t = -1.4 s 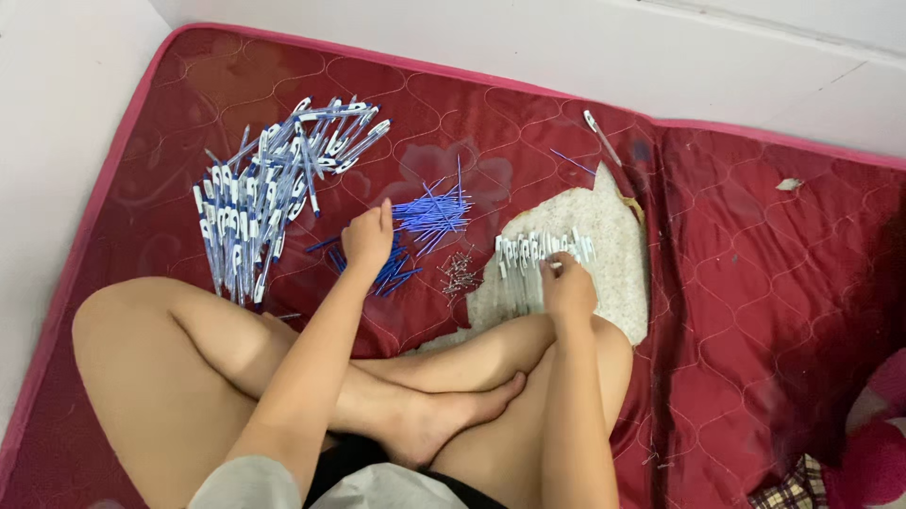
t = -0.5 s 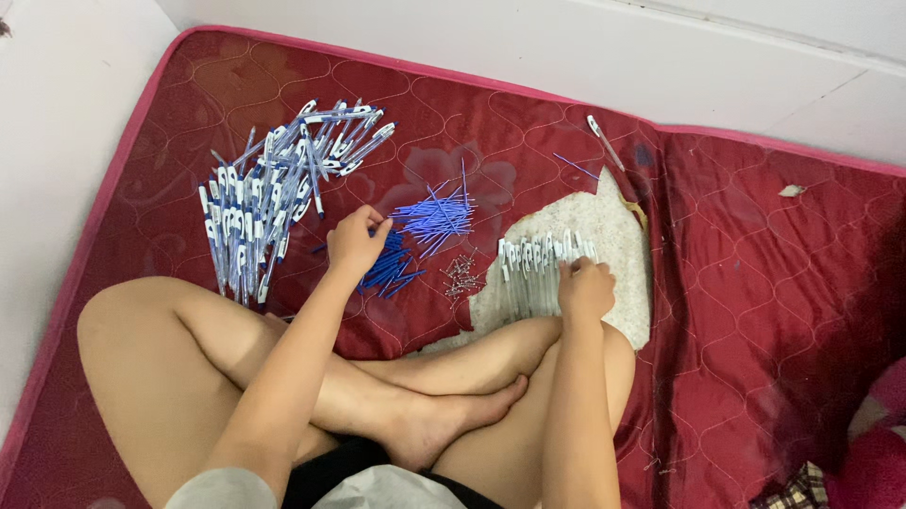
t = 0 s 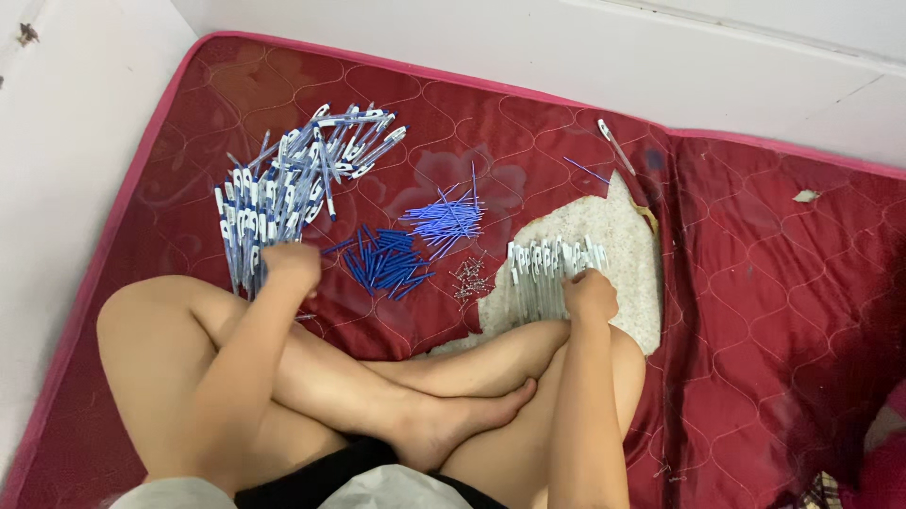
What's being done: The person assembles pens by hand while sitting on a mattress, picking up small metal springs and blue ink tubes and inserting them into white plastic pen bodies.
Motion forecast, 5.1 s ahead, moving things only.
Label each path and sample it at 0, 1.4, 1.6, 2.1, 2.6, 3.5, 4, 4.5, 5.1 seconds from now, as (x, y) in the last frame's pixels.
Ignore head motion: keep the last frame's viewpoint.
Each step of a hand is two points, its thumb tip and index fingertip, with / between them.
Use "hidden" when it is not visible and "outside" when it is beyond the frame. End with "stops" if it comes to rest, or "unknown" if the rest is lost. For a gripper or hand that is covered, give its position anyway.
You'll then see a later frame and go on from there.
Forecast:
clear pen with white clip: (287, 276) (418, 324) (424, 324) (453, 286) (424, 296) (502, 268) (554, 259) (572, 271) (570, 269)
blue ink tube: hidden hidden hidden hidden hidden (410, 264) (417, 221) (416, 213) hidden
left hand: (316, 284)/(306, 267) (426, 315)/(424, 308) (429, 318)/(426, 309) (420, 295)/(420, 299) (392, 273)/(383, 302) (357, 259)/(367, 270) (378, 209)/(380, 236) (389, 215)/(385, 215) (390, 241)/(382, 236)
right hand: (564, 281)/(574, 283) (432, 300)/(433, 303) (422, 311)/(427, 300) (494, 267)/(485, 271) (450, 307)/(456, 305) (519, 269)/(522, 269) (570, 267)/(572, 265) (569, 275)/(576, 270) (558, 283)/(566, 277)

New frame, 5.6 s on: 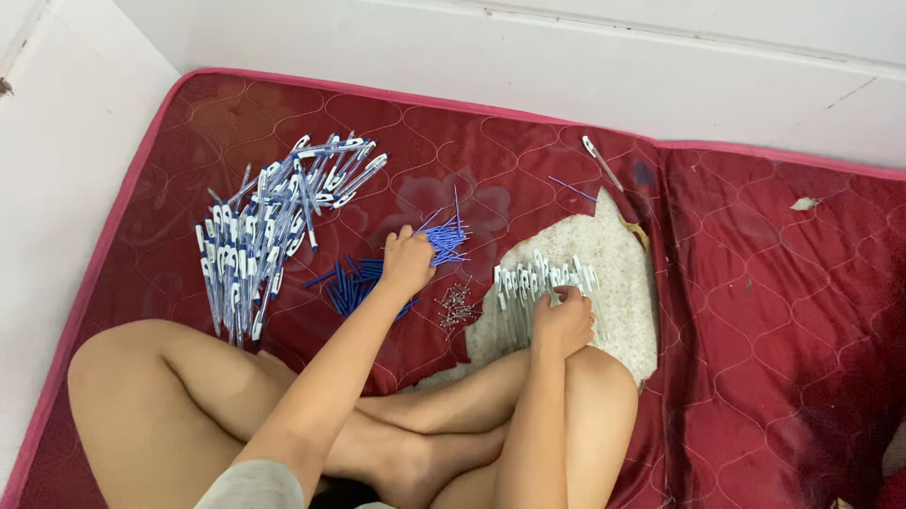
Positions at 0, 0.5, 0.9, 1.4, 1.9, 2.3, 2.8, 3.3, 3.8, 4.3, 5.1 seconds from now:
clear pen with white clip: hidden hidden (283, 239) (423, 329) (460, 338) (477, 316) (472, 313) (483, 312) (492, 313) (523, 298) hidden
blue ink tube: hidden hidden hidden hidden hidden (442, 309) (435, 304) (420, 297) (409, 284) (419, 231) hidden
left hand: (433, 268)/(429, 260) (388, 230)/(379, 222) (316, 237)/(298, 241) (416, 333)/(414, 324) (421, 327)/(418, 341) (371, 294)/(376, 298) (393, 298)/(395, 282) (420, 291)/(393, 306) (410, 282)/(387, 298) (411, 240)/(391, 213) (275, 284)/(266, 289)
right hand: (549, 297)/(557, 295) (549, 294)/(556, 293) (550, 292)/(554, 292) (416, 330)/(429, 320) (436, 338)/(440, 328) (470, 318)/(468, 308) (462, 315)/(459, 305) (478, 312)/(475, 306) (485, 308)/(479, 308) (511, 301)/(521, 281) (563, 295)/(569, 286)

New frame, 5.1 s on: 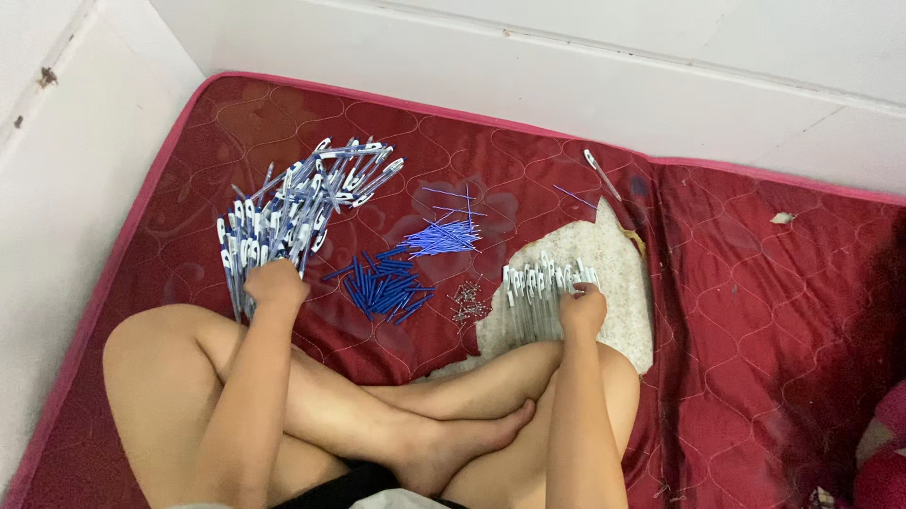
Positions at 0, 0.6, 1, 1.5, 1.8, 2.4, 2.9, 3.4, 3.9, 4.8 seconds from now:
clear pen with white clip: (269, 280) (432, 320) (442, 327) (488, 296) (503, 303) (535, 303) (568, 288) (571, 291) hidden hidden
blue ink tube: hidden hidden hidden (415, 290) (414, 287) (411, 292) (437, 232) hidden hidden hidden
clear pen with white clip: hidden hidden hidden hidden hidden hidden hidden hidden (278, 247) (439, 319)
left hand: (294, 278)/(284, 283) (397, 315)/(401, 315) (417, 312)/(407, 331) (367, 287)/(372, 300) (367, 290)/(371, 302) (367, 289)/(372, 302) (408, 215)/(409, 245) (386, 277)/(362, 275) (313, 248)/(299, 241) (411, 303)/(416, 296)
right hand: (569, 296)/(574, 288) (420, 328)/(422, 291) (430, 329)/(430, 319) (481, 293)/(469, 292) (497, 296)/(489, 301) (529, 300)/(523, 296) (553, 293)/(561, 276) (550, 291)/(569, 280) (556, 287)/(571, 273) (438, 322)/(433, 316)

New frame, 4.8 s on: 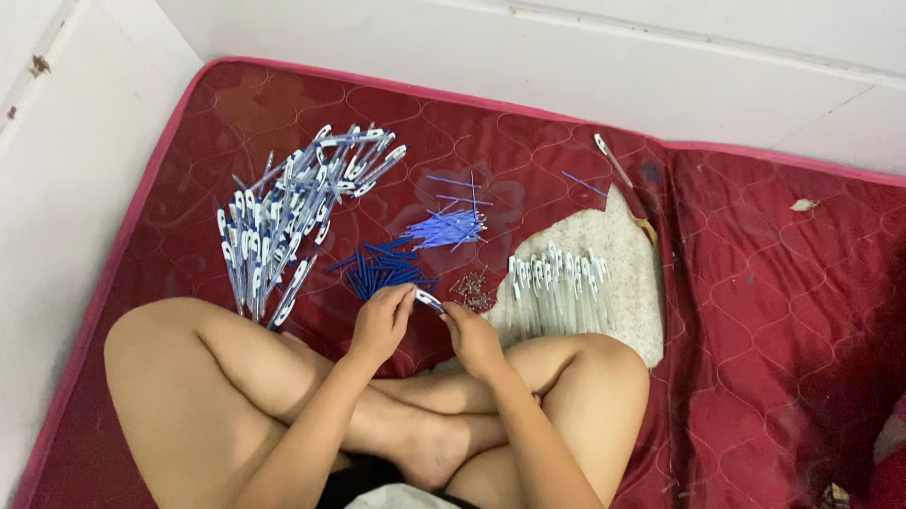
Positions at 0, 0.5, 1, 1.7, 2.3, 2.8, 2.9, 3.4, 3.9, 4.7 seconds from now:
clear pen with white clip: (443, 311) (449, 310) (459, 306) (468, 300) (518, 290) (521, 291) (545, 287) (584, 285) hidden hidden
blue ink tube: hidden hidden hidden (427, 303) (428, 276) (435, 255) (435, 238) hidden hidden hidden
clear pen with white clip: hidden hidden hidden hidden hidden hidden hidden hidden (277, 271) (449, 308)
left hand: (414, 295)/(419, 287) (412, 294)/(407, 310) (415, 293)/(408, 312) (418, 294)/(424, 305) (379, 283)/(387, 295) (390, 265)/(391, 281) (398, 241)/(395, 255) (400, 216)/(395, 234) (296, 255)/(291, 261) (427, 298)/(432, 287)
right hand: (442, 313)/(437, 307) (455, 314)/(450, 306) (463, 306)/(454, 299) (478, 297)/(471, 301) (532, 295)/(523, 294) (529, 289)/(519, 292) (548, 289)/(536, 289) (571, 297)/(575, 293) (571, 295)/(578, 293) (447, 310)/(440, 316)

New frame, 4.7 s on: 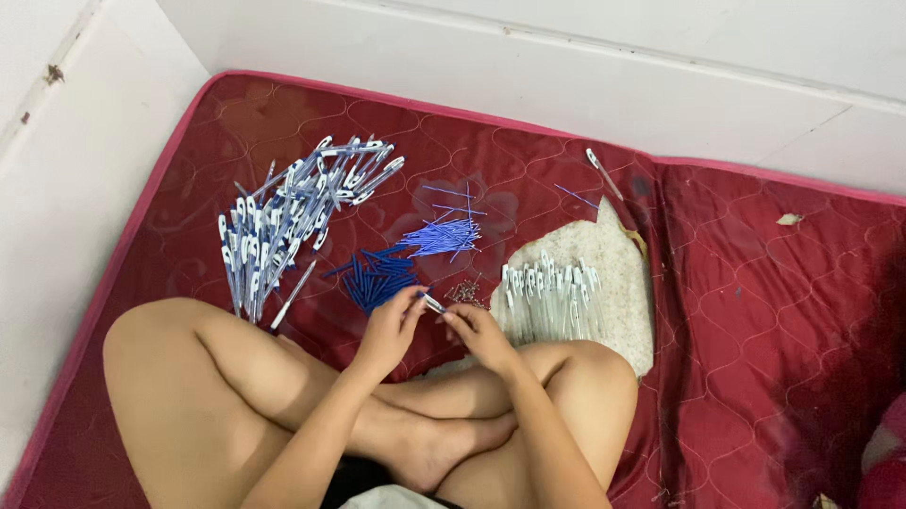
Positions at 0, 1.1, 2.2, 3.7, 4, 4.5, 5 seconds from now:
clear pen with white clip: (444, 312) (477, 302) (538, 290) hidden hidden hidden hidden
clear pen with white clip: (293, 294) (293, 294) (293, 294) (447, 310) (419, 314) stops
left hand: (424, 302)/(429, 291) (435, 287)/(434, 268) (455, 256)/(430, 250) (419, 326)/(420, 320) (387, 298)/(383, 321) (380, 290)/(379, 317) (385, 295)/(372, 317)
right hand: (443, 314)/(435, 321) (484, 306)/(479, 300) (529, 288)/(526, 287) (467, 295)/(462, 302) (446, 318)/(443, 320) (446, 319)/(443, 313) (439, 325)/(436, 317)

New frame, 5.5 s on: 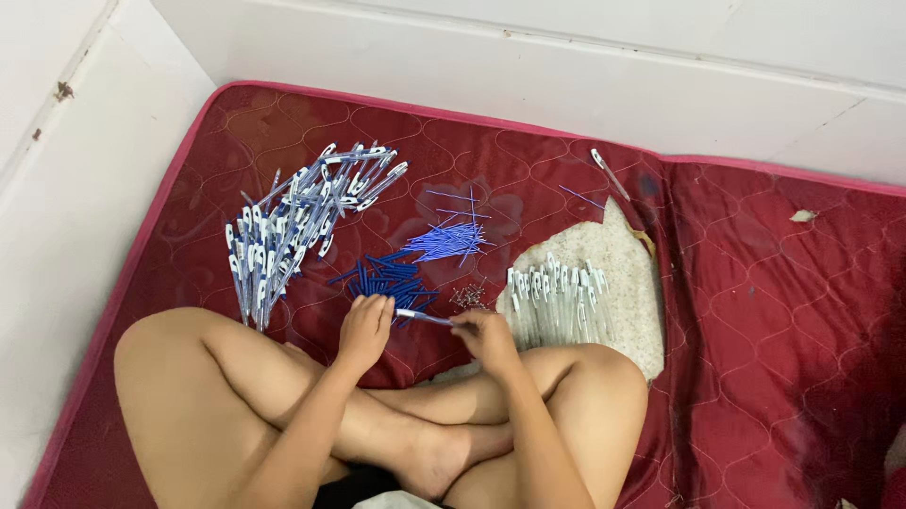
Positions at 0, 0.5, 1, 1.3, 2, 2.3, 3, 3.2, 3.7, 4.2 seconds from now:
clear pen with white clip: (428, 318) (487, 309) (505, 302) (547, 297) (549, 300) (513, 296) stops
blue ink tube: hidden (426, 314) (432, 313) (453, 301) hidden hidden hidden hidden hidden hidden
clear pen with white clip: hidden hidden hidden hidden hidden hidden (295, 252) (333, 243) (445, 324) (445, 328)
left hand: (393, 300)/(385, 322) (356, 291)/(357, 298) (434, 318)/(431, 305) (443, 303)/(437, 300) (345, 276)/(327, 251) (291, 254)/(285, 257) (314, 259)/(300, 249) (317, 264)/(305, 257) (413, 316)/(418, 314) (418, 315)/(405, 331)
right hand: (451, 328)/(447, 318) (510, 310)/(507, 306) (526, 306)/(518, 304) (559, 308)/(556, 305) (574, 312)/(572, 309) (571, 314)/(565, 311) (556, 309)/(565, 301) (537, 299)/(543, 285) (438, 326)/(445, 325) (436, 329)/(443, 324)

